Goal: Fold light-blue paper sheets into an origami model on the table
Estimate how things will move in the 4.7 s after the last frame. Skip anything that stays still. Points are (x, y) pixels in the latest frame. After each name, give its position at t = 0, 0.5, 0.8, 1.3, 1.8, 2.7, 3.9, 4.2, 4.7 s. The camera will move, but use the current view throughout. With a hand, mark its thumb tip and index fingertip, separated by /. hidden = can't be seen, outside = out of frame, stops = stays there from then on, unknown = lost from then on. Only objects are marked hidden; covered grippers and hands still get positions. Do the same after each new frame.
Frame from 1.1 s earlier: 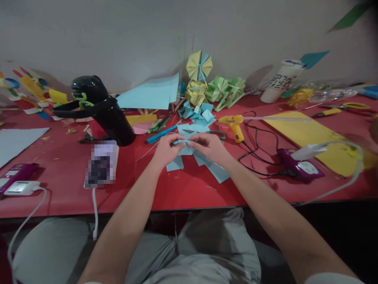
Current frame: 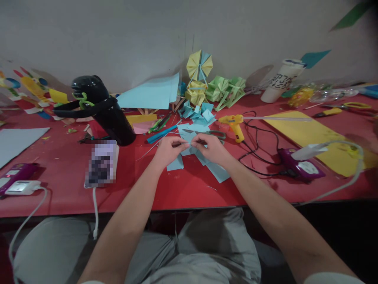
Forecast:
left hand: (190, 146)/(189, 145) (187, 147)/(186, 149) (187, 147)/(188, 149) (186, 147)/(188, 149) (187, 146)/(188, 148) (187, 141)/(188, 142) (189, 147)/(190, 132) (190, 145)/(192, 136) (192, 145)/(189, 147)
right hand: (192, 143)/(192, 146) (191, 146)/(191, 148) (191, 145)/(190, 149) (189, 147)/(190, 149) (190, 146)/(191, 149) (190, 140)/(192, 142) (193, 141)/(199, 148) (195, 141)/(202, 147) (193, 144)/(195, 150)

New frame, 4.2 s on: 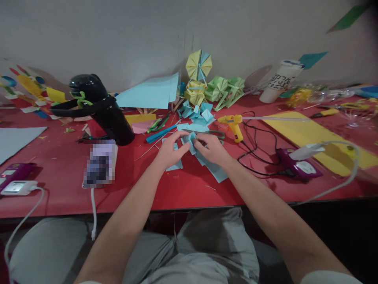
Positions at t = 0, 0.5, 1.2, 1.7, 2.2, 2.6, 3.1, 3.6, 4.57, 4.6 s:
small light-blue origami piece: (190, 142) (191, 149) (192, 154) (193, 155) (194, 147) (193, 145) stops
left hand: (189, 144)/(191, 136) (191, 145)/(188, 147) (191, 148)/(188, 150) (190, 151)/(188, 153) (190, 146)/(188, 142) (190, 144)/(188, 140) (188, 140)/(186, 139) (189, 142)/(186, 140) (189, 142)/(183, 134) (189, 143)/(183, 134)
right hand: (195, 141)/(202, 147) (192, 144)/(195, 150) (189, 144)/(193, 149) (190, 145)/(196, 151) (195, 135)/(199, 143) (196, 133)/(197, 141) stops

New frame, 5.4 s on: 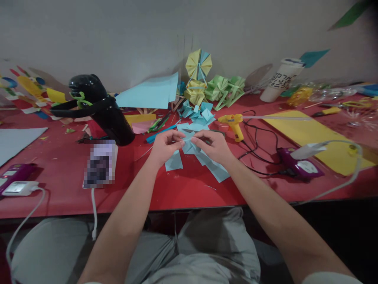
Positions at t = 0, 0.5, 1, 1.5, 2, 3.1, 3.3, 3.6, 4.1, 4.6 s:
small light-blue origami piece: (188, 144) (187, 146) (186, 136) (185, 138) (188, 139) (191, 149) (191, 152) (192, 154) stops
left hand: (187, 143)/(185, 138) (188, 143)/(186, 145) (185, 138)/(179, 129) (185, 139)/(184, 130) (186, 139)/(188, 133) (190, 145)/(189, 145) (190, 149)/(187, 147) (189, 149)/(184, 144) (190, 151)/(185, 146) (190, 152)/(185, 149)
right hand: (191, 140)/(192, 143) (187, 144)/(189, 145) (191, 139)/(194, 137) (190, 141)/(195, 139) (190, 141)/(193, 143) (191, 141)/(190, 141) (191, 144)/(190, 144) (190, 147)/(189, 147) (188, 148)/(193, 151) (189, 145)/(193, 149)

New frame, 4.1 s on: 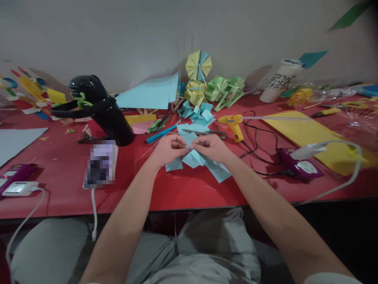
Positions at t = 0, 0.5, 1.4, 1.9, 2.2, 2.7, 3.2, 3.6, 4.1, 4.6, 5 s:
small light-blue origami piece: (193, 157) (193, 156) (195, 144) (196, 141) (194, 142) (186, 137) (188, 139) stops
left hand: (190, 151)/(185, 146) (190, 153)/(185, 149) (189, 143)/(189, 140) (192, 144)/(191, 139) (188, 141)/(188, 138) (181, 136)/(181, 135) (185, 137)/(184, 137) (184, 138)/(185, 138) (184, 138)/(185, 139) (187, 140)/(189, 142) (186, 140)/(185, 141)
right hand: (189, 148)/(193, 152) (189, 145)/(194, 150) (198, 132)/(198, 137) (200, 130)/(199, 135) (198, 131)/(196, 135) (191, 139)/(192, 138) (191, 139)/(192, 140) (190, 141)/(191, 142) (189, 142)/(191, 143) (190, 141)/(190, 140) (191, 140)/(193, 140)

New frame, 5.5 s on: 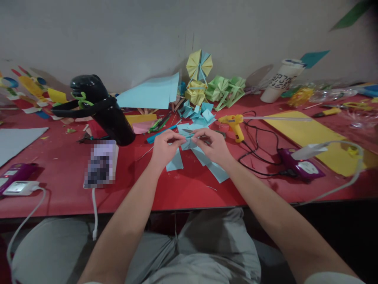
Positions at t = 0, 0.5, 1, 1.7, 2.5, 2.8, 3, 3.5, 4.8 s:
small light-blue origami piece: (188, 143) (188, 142) (189, 142) (188, 143) (193, 151) (190, 136) (191, 122) (191, 122) hidden
left hand: (186, 140)/(186, 141) (187, 142)/(179, 132) (188, 144)/(186, 136) (185, 140)/(187, 135) (182, 138)/(180, 145) (175, 134)/(174, 139) (176, 138)/(175, 142) (178, 143)/(179, 143) (180, 145)/(183, 144)
right hand: (193, 139)/(193, 140) (192, 141)/(193, 140) (191, 142)/(191, 136) (191, 142)/(190, 142) (193, 147)/(195, 146) (197, 133)/(196, 132) (194, 139)/(193, 139) (198, 137)/(196, 138) (168, 99)/(166, 101)

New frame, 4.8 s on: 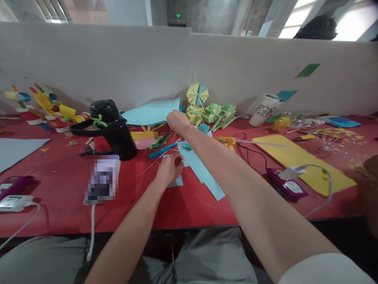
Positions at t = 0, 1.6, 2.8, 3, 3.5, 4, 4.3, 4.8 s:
large light-blue paper sheet: (154, 113) (161, 115) (195, 134) (187, 149) (183, 154) (192, 158) (193, 166) (195, 173)
left hand: (181, 162)/(184, 162) (180, 160)/(181, 159) (173, 153)/(162, 138) (174, 156)/(173, 144) (179, 153)/(177, 149) (181, 151)/(176, 141) (174, 147)/(174, 146) (179, 149)/(176, 146)
right hand: (172, 120)/(169, 122) (185, 114)/(189, 115) (225, 136)/(224, 137) (213, 149)/(209, 144) (192, 174)/(186, 154) (197, 152)/(198, 143) (196, 157)/(196, 148) (194, 158)/(194, 152)

